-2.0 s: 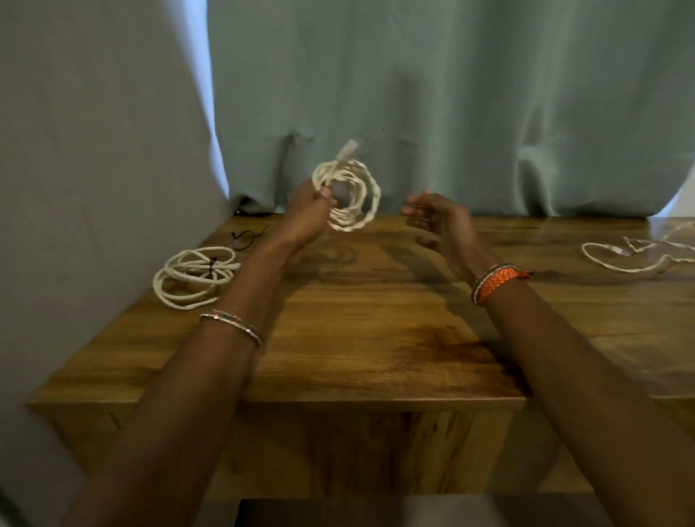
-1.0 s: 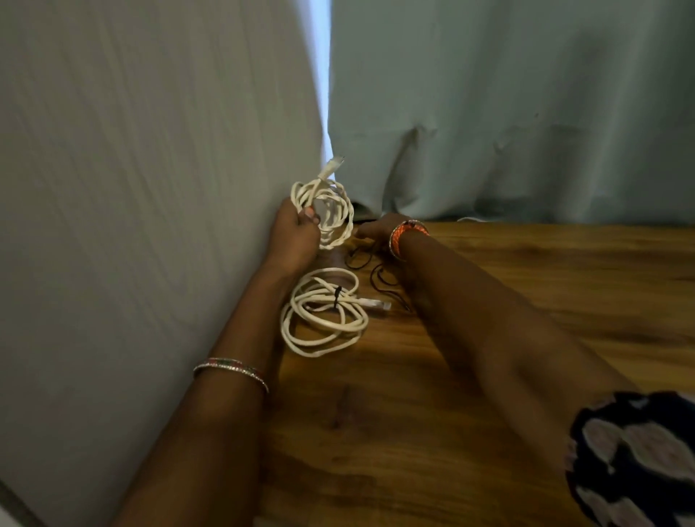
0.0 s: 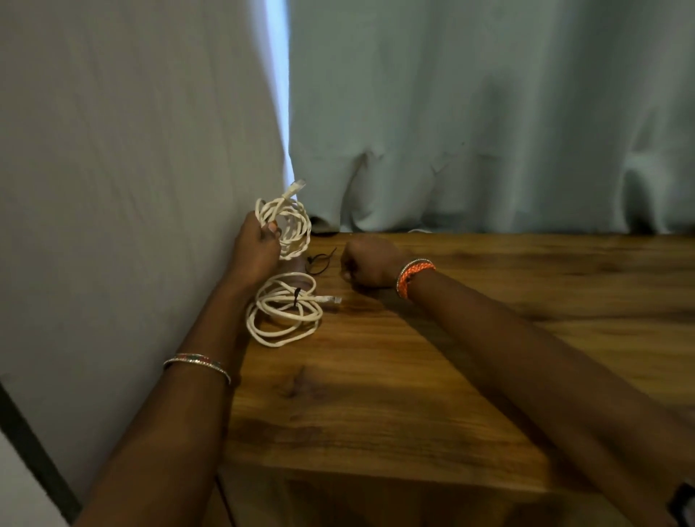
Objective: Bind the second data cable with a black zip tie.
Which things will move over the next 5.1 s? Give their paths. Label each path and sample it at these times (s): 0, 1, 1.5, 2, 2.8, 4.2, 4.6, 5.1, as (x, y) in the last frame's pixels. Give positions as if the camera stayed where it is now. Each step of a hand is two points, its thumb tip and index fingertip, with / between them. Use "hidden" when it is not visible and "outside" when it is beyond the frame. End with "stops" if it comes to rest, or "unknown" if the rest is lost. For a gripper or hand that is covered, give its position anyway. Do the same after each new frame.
coiled twisted white data cable: (286, 226) (433, 259) (425, 269) (420, 269) (448, 261) (497, 214) (507, 217) (521, 219)
black zip tie: (381, 291) (473, 300) (460, 265) (464, 263) hidden (512, 275) (503, 285) (509, 283)
left hand: (270, 226)/(275, 211) (421, 248)/(427, 237) (415, 259)/(426, 252) (411, 258)/(421, 250) (439, 247)/(448, 244) (452, 199)/(456, 206) (463, 200)/(466, 212) (494, 210)/(503, 210)
right hand: (348, 274)/(347, 273) (480, 304)/(468, 297) (480, 272)/(470, 268) (485, 264)/(479, 271) (455, 257)/(454, 272) (479, 225)/(495, 227) (483, 213)/(492, 227) (500, 214)/(509, 222)

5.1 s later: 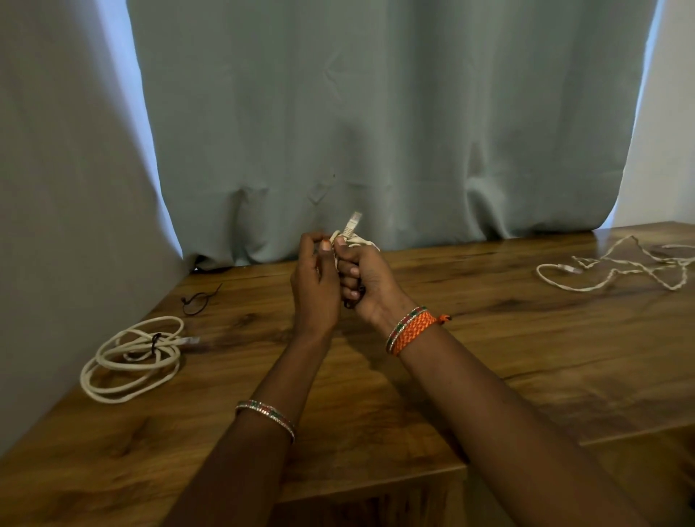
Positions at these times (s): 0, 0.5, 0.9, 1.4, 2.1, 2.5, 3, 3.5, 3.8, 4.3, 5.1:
coiled twisted white data cable: (350, 243) (338, 248) (340, 251) (330, 259) (332, 285) (340, 301) (334, 294) (347, 300) (346, 298) (347, 298) (346, 311)
black zip tie: (354, 300) (347, 305) (345, 305) (344, 296) (345, 290) (352, 291) (352, 292) (352, 294) (358, 287) (371, 300) (362, 267)
left hand: (325, 238)/(334, 237) (308, 246)/(309, 241) (312, 247)/(314, 243) (305, 250)/(305, 253) (335, 276)/(335, 275) (336, 278)/(337, 277) (335, 285)/(337, 269) (336, 295)/(345, 233) (345, 298)/(349, 234) (358, 308)/(360, 236) (350, 264)/(351, 276)
right hand: (336, 241)/(338, 247) (322, 247)/(318, 257) (325, 248)/(322, 258) (319, 272)/(317, 272) (339, 259)/(337, 272) (340, 274)/(336, 274) (332, 281)/(330, 272) (346, 267)/(345, 273) (353, 274)/(354, 281) (361, 275)/(363, 286) (366, 246)/(365, 253)

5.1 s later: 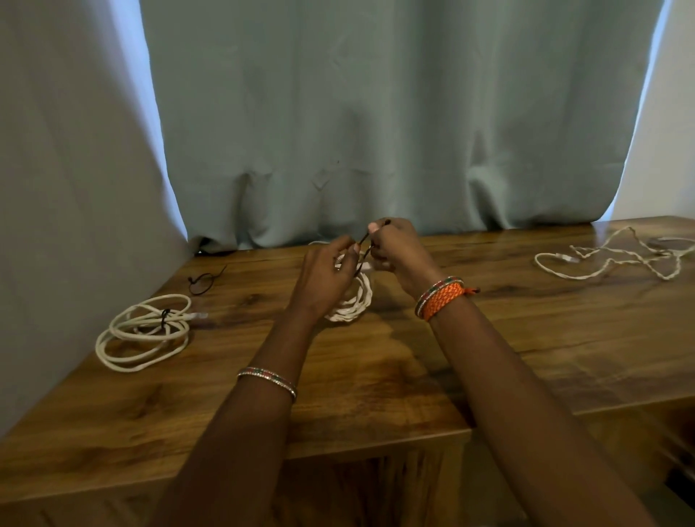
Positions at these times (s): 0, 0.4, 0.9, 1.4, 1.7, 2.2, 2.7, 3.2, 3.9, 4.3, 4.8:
coiled twisted white data cable: (350, 291) (337, 292) (329, 290) (330, 287) (347, 286) (348, 289) (349, 291) (349, 291) (346, 297) (349, 308) (346, 300)
black zip tie: (366, 249) (356, 242) (363, 252) (357, 254) (363, 258) (364, 257) (367, 255) (365, 260) (367, 260) (390, 239) (362, 259)
left hand: (355, 245)/(355, 258) (332, 245)/(335, 254) (320, 241)/(320, 248) (322, 241)/(319, 250) (351, 250)/(345, 259) (354, 253)/(347, 262) (354, 254)/(349, 264) (354, 255)/(346, 266) (357, 238)/(364, 242) (371, 259)/(373, 270) (356, 248)/(359, 261)
right hand: (370, 228)/(370, 235) (374, 230)/(362, 222) (384, 227)/(399, 214) (387, 244)/(401, 226) (371, 242)/(382, 220) (366, 239)/(366, 231) (371, 237)/(371, 227) (366, 245)/(366, 235) (363, 230)/(365, 234) (434, 201)/(424, 200) (357, 241)/(351, 245)

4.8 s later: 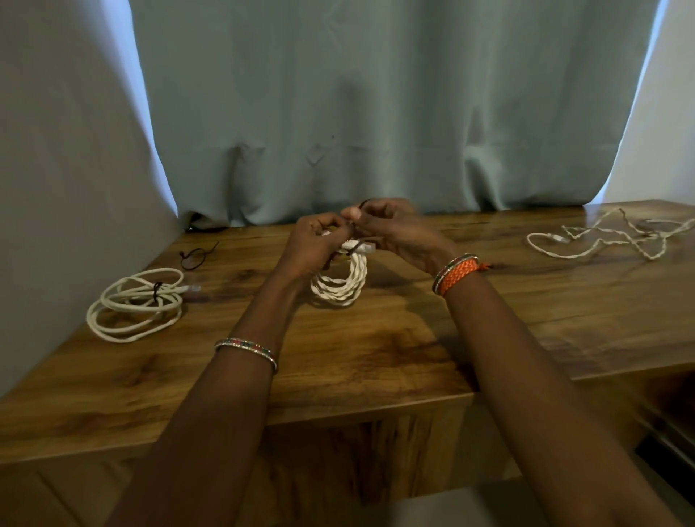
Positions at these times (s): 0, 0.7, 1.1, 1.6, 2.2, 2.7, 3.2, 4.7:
coiled twisted white data cable: (340, 274) (330, 260) (326, 246) (332, 260) (338, 265) (339, 273) (371, 262) (334, 272)
black zip tie: (356, 234) (328, 199) (300, 184) (312, 201) (332, 220) (334, 228) (378, 200) (339, 233)
left hand: (351, 222)/(354, 235) (325, 216)/(332, 219) (307, 205)/(312, 208) (317, 216)/(322, 222) (335, 206)/(337, 217) (339, 236)/(347, 220) (369, 217)/(371, 230) (334, 224)/(341, 230)
right hand: (352, 215)/(346, 220) (346, 233)/(345, 216) (360, 217)/(346, 212) (326, 234)/(330, 223) (335, 218)/(343, 222) (331, 232)/(322, 211) (380, 184)/(383, 187) (340, 227)/(345, 236)

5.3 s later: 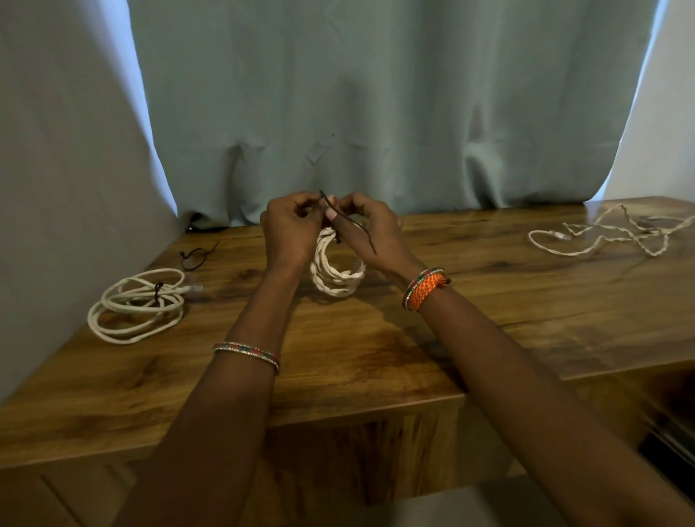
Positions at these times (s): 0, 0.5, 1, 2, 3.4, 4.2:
coiled twisted white data cable: (337, 263) (333, 212) (338, 205) (352, 235) (329, 237) (329, 235)
black zip tie: (345, 217) (280, 161) (296, 213) (354, 199) (344, 238) (330, 223)
left hand: (326, 199)/(328, 195) (302, 174)/(314, 181) (317, 228)/(317, 218) (365, 178)/(365, 188) (332, 217)/(332, 219) (327, 218)/(326, 224)
right hand: (324, 205)/(327, 213) (338, 222)/(341, 221) (356, 237)/(351, 225) (359, 216)/(368, 222) (344, 210)/(352, 211) (328, 219)/(340, 238)

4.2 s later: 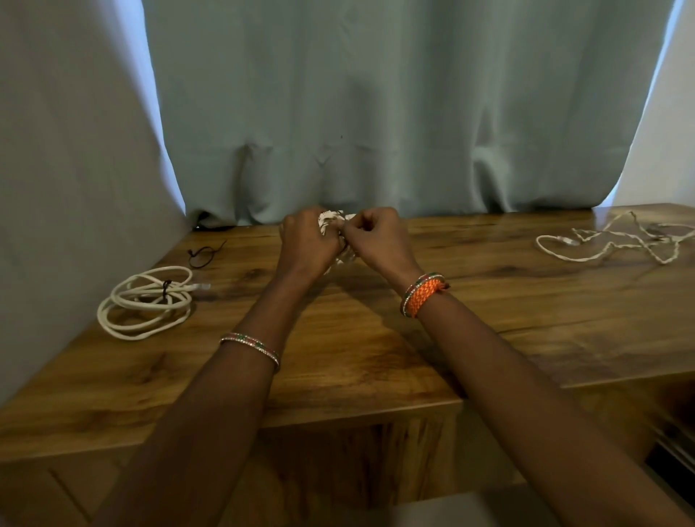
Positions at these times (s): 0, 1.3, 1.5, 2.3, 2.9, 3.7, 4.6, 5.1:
coiled twisted white data cable: (337, 236) (325, 244) (327, 250) (326, 254) (323, 245) (335, 225) (347, 223) (324, 209)
black zip tie: (338, 224) (341, 196) (325, 204) (352, 242) (353, 210) (342, 236) (351, 230) (353, 222)
left hand: (335, 219)/(333, 225) (321, 227)/(319, 225) (326, 225)/(322, 232) (324, 230)/(323, 237) (324, 223)/(320, 223) (341, 217)/(344, 204) (344, 218)/(346, 207) (328, 225)/(346, 209)
right hand: (337, 220)/(347, 239) (386, 187)/(366, 189) (383, 201)/(367, 192) (345, 218)/(336, 229) (368, 200)/(359, 212) (344, 249)/(350, 235) (350, 238)/(360, 229) (362, 178)/(360, 183)

